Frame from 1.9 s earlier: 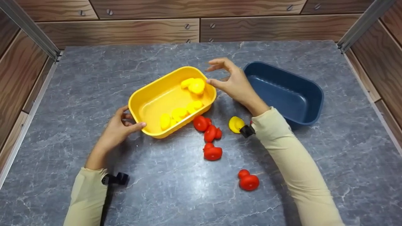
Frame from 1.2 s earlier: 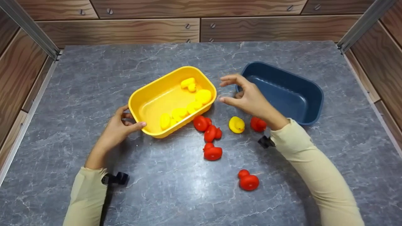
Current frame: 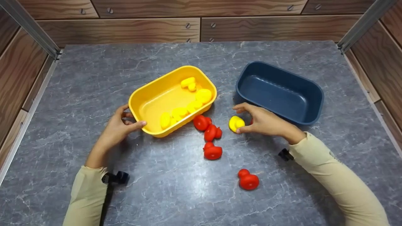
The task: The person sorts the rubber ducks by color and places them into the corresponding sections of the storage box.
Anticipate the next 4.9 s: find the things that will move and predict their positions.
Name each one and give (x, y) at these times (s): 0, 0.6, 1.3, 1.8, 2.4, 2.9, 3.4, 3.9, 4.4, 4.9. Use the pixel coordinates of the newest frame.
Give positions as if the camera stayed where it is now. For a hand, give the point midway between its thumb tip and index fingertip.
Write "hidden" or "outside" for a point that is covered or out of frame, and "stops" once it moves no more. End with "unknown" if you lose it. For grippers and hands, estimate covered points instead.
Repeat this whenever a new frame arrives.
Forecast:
yellow rubber duck: (237, 124) (237, 125) (238, 122) (239, 113) (230, 99) (208, 84) (193, 75) (183, 72) (184, 75) (174, 98)
right hand: (239, 122) (241, 127) (244, 125) (246, 118) (239, 104) (216, 90) (202, 80) (191, 77) stops

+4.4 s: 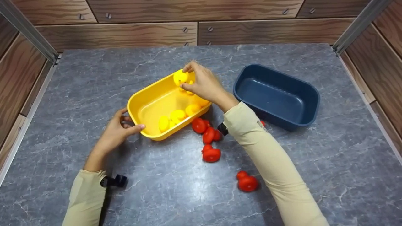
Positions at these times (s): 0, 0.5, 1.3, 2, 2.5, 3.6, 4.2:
yellow rubber duck: (182, 78) (173, 101) stops
left hand: (145, 119) (144, 119) (144, 115) (181, 125) (205, 125) (217, 149) (217, 155)
right hand: (189, 83) (190, 83) (245, 78) (293, 85) (323, 83) (322, 94) (314, 100)

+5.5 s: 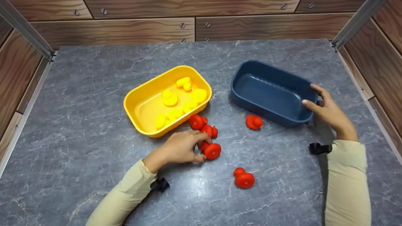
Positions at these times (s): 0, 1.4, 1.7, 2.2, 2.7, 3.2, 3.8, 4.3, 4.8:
red rubber duck: (211, 151) (231, 117) (243, 108) (260, 89) (270, 79) (272, 73) (258, 97) stops
left hand: (213, 152) (232, 123) (244, 115) (261, 97) (270, 86) (272, 80) (268, 82) (273, 95) (268, 134)

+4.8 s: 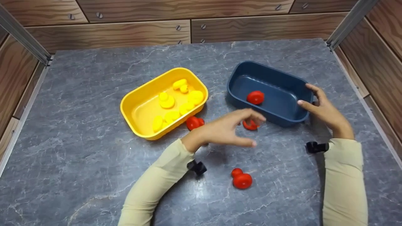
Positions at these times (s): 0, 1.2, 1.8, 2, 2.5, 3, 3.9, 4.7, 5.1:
red rubber duck: (241, 179) (241, 179) (241, 179) (242, 179) (244, 179) (251, 160) (254, 139) (266, 101) (270, 87)
left hand: (264, 134) (248, 177) (246, 180) (246, 181) (245, 180) (253, 162) (258, 142) (271, 108) (275, 94)

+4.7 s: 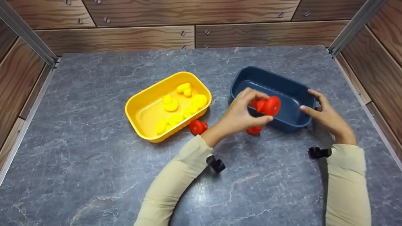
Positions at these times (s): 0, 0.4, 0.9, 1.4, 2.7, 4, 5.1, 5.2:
red rubber duck: (269, 106) (273, 92) (269, 89) (273, 92) (263, 108) stops
left hand: (274, 113) (277, 99) (273, 96) (276, 99) (274, 114) (262, 130) stops

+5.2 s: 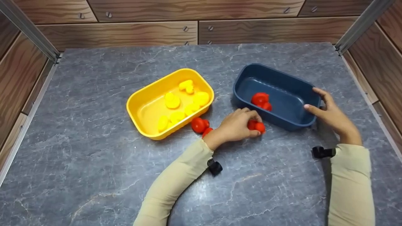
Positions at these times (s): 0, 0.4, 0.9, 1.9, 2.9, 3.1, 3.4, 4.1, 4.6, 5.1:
red rubber duck: (257, 127) (257, 123) (259, 119) (262, 85) (261, 85) (257, 91) (251, 101) stops
left hand: (264, 131) (263, 126) (264, 122) (268, 88) (270, 82) (270, 82) (265, 85) (244, 100) (233, 111) (225, 119)

